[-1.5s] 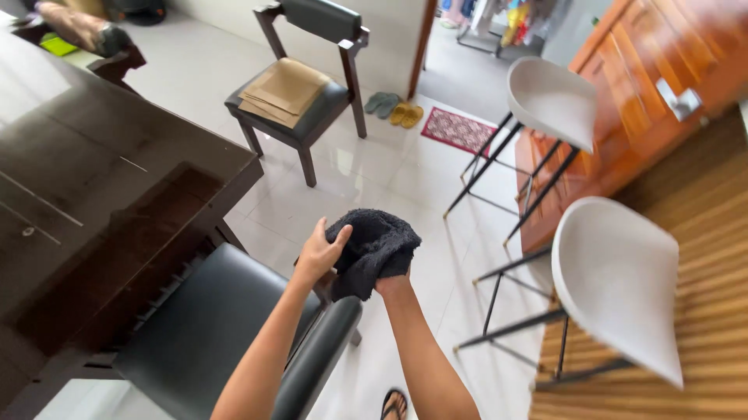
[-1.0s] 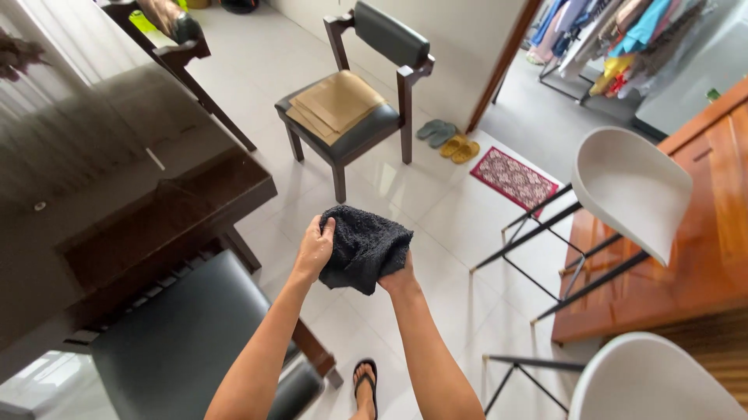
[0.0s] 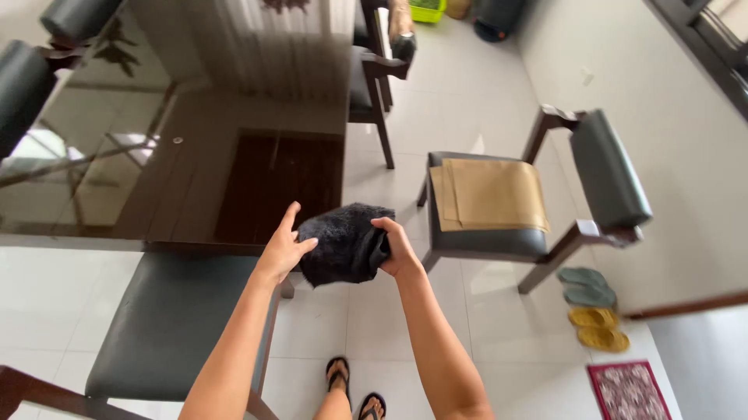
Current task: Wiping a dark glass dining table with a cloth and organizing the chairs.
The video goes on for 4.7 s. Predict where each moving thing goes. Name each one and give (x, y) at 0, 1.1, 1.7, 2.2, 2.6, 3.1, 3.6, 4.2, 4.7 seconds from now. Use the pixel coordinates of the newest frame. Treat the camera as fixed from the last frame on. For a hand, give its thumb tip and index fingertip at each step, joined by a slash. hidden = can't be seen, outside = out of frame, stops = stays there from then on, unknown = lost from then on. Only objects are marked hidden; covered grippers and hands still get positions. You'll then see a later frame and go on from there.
dark gray cleaning cloth: (345, 243) (309, 187) (320, 129) (321, 128) hidden hidden hidden hidden hidden
stack of tan placemats: (489, 195) (489, 195) (489, 195) (489, 195) (489, 195) (477, 200) (473, 199) (469, 195) (488, 145)
left hand: (315, 239)/(291, 206) (286, 186)/(278, 185) (315, 142)/(314, 141) (410, 128)/(408, 126) (464, 164)/(458, 164) (441, 190)/(426, 189) (442, 187)/(416, 191) (428, 180)/(422, 194) (441, 156)/(436, 161)
right hand: (377, 219)/(362, 220) (299, 224)/(284, 216) (329, 132)/(325, 129) (465, 129)/(464, 127) (524, 177)/(522, 175) (529, 191)/(533, 196) (526, 182)/(532, 196) (510, 188)/(510, 191) (524, 170)/(527, 168)

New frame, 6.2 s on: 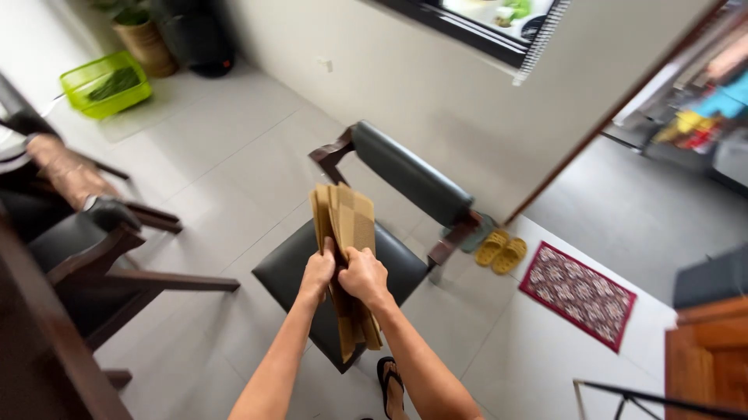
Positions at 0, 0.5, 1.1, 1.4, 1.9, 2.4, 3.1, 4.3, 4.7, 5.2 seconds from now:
stack of tan placemats: (348, 259) (533, 355) outside outside outside outside outside hidden hidden hidden
left hand: (329, 237)/(338, 250) (496, 293)/(495, 293) outside outside outside outside/(747, 396) outside/(728, 279) (430, 175)/(407, 180) (381, 193)/(361, 206) (330, 257)/(317, 275)
right hand: (343, 268)/(344, 253) (514, 319)/(511, 320) outside outside outside outside outside (520, 68)/(508, 77) (425, 68)/(417, 77) (314, 120)/(311, 128)

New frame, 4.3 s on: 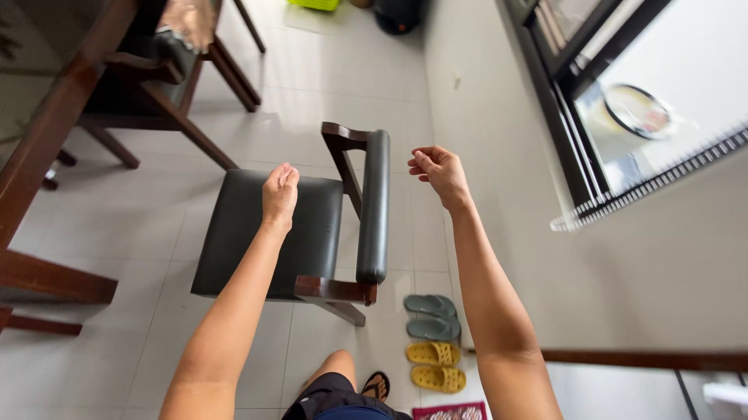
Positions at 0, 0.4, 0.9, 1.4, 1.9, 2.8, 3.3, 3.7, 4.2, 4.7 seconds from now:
wooden dining chair with dark leather seat: (294, 233) (294, 233) (294, 233) (294, 233) (294, 233) (240, 195) (230, 191) (193, 187) (153, 186) (114, 184)
left hand: (294, 169)/(288, 163) (260, 153)/(250, 152) (212, 168)/(199, 173) (195, 199)/(186, 209) (203, 230)/(198, 241) (250, 261)/(243, 270) (232, 256)/(226, 265) (182, 257)/(173, 266) (129, 259)/(120, 268) (70, 257)/(65, 262)
right hand: (417, 152)/(411, 154) (371, 97)/(366, 101) (293, 76)/(291, 82) (241, 90)/(241, 95) (236, 118)/(234, 120) (275, 133)/(274, 129) (253, 122)/(254, 123) (222, 119)/(225, 119) (185, 116)/(187, 115) (141, 111)/(143, 110)

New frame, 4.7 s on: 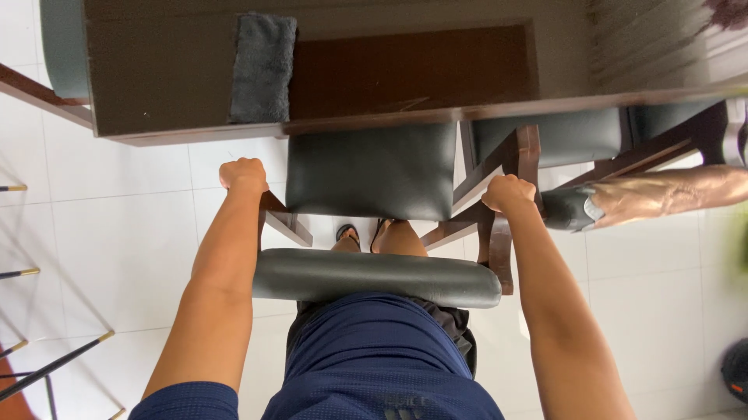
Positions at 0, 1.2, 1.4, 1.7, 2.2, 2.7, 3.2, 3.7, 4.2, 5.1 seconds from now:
dark gray cleaning cloth: (262, 69) (262, 69) (262, 69) (262, 69) (262, 69) outside outside outside outside outside
wooden dining chair with dark leather seat: (372, 190) (379, 134) (354, 128) stops
left hand: (257, 189)/(250, 186) (277, 123)/(270, 121) (292, 105)/(281, 108) (282, 77)/(267, 84) outside outside outside outside outside outside
right hand: (491, 198)/(496, 193) (479, 104)/(482, 103) (455, 86)/(458, 86) (420, 53)/(422, 56) outside outside outside outside outside outside

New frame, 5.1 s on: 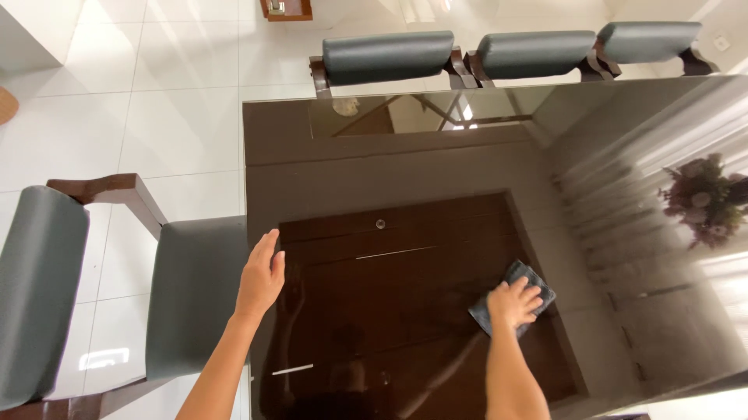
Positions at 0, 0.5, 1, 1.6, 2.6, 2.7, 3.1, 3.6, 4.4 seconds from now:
dark gray cleaning cloth: (512, 301) (280, 291) (499, 262) (282, 226) (462, 295) (391, 290) (309, 349) (443, 350) (472, 388)
left hand: (282, 252)/(276, 230) (251, 257)/(245, 238) (255, 259)/(250, 240) (238, 244)/(231, 224) (284, 260)/(284, 239) (279, 267)/(279, 244) (279, 289)/(280, 266) (273, 303)/(277, 279) (326, 316)/(334, 291)
right hand: (503, 282)/(523, 276) (254, 293)/(254, 264) (484, 245)/(499, 236) (255, 225)/(253, 201) (445, 283)/(469, 277) (369, 283)/(387, 265) (289, 371)/(281, 345) (422, 339)/(445, 328) (455, 374)/(472, 359)

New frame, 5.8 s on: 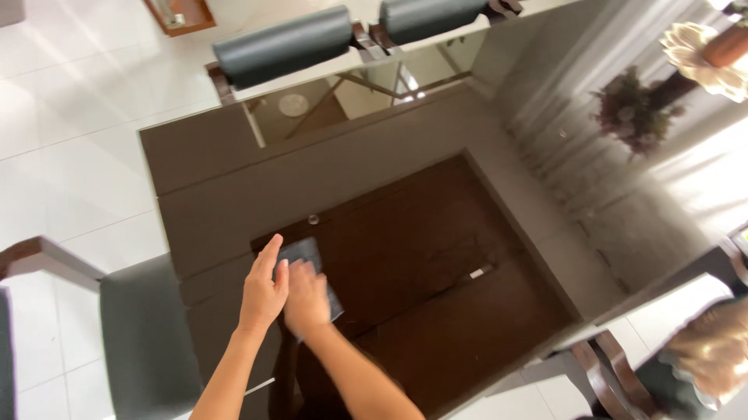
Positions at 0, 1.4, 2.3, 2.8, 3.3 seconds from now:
dark gray cleaning cloth: (305, 283) (407, 331) (586, 318) stops
left hand: (284, 261)/(278, 237) (308, 264)/(305, 241) (317, 258)/(313, 234) (224, 318)/(214, 294) (239, 359)/(229, 335)
right hand: (292, 294)/(288, 271) (412, 353)/(395, 332) (489, 281)/(503, 271) (382, 324)/(389, 307) (440, 362)/(451, 343)

